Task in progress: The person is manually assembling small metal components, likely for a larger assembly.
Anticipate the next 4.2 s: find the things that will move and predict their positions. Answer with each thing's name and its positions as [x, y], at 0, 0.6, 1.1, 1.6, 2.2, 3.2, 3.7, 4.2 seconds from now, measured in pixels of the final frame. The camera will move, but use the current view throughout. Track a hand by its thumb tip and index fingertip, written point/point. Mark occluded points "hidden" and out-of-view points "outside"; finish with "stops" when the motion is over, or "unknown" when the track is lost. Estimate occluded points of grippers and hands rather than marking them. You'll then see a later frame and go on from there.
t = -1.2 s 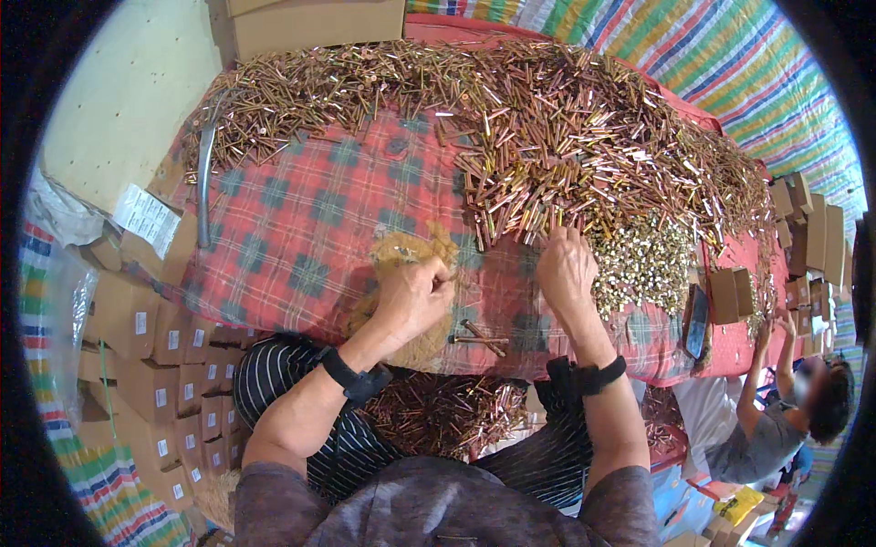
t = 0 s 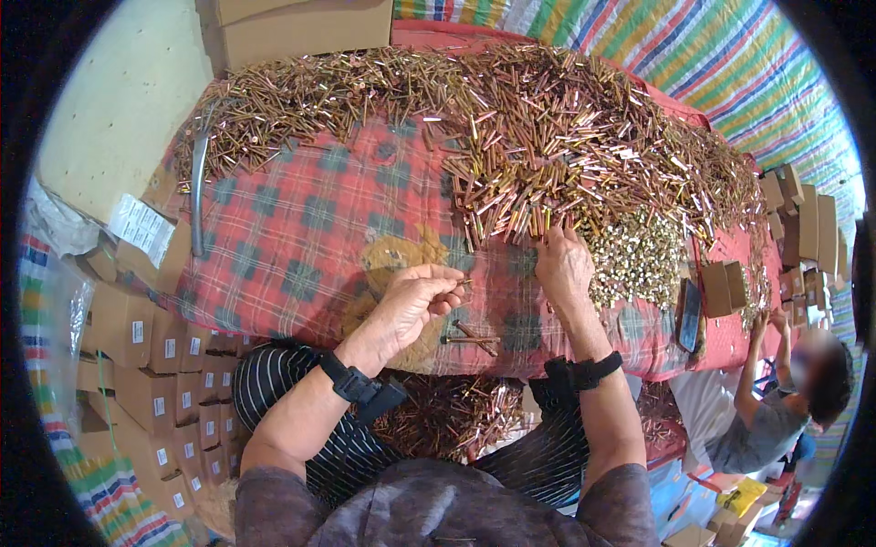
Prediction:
small metal bolt: [458, 282] [461, 275] [448, 274] [430, 254] [450, 271] [450, 273] [457, 281] [454, 281]
copper-colored metal sleeve: [565, 226] [516, 263] [499, 271] [450, 258] [467, 266] [463, 272] [469, 282] [464, 280]
left hand: [451, 281]/[459, 278] [456, 277]/[460, 274] [442, 267]/[444, 266] [421, 254]/[425, 251] [445, 268]/[449, 269] [445, 273]/[448, 274] [450, 280]/[453, 280] [458, 285]/[460, 283]
right hand: [541, 245]/[550, 243] [521, 268]/[523, 258] [503, 278]/[506, 271] [460, 276]/[454, 265] [471, 266]/[467, 262] [467, 274]/[465, 272] [467, 270]/[467, 291] [465, 277]/[474, 286]

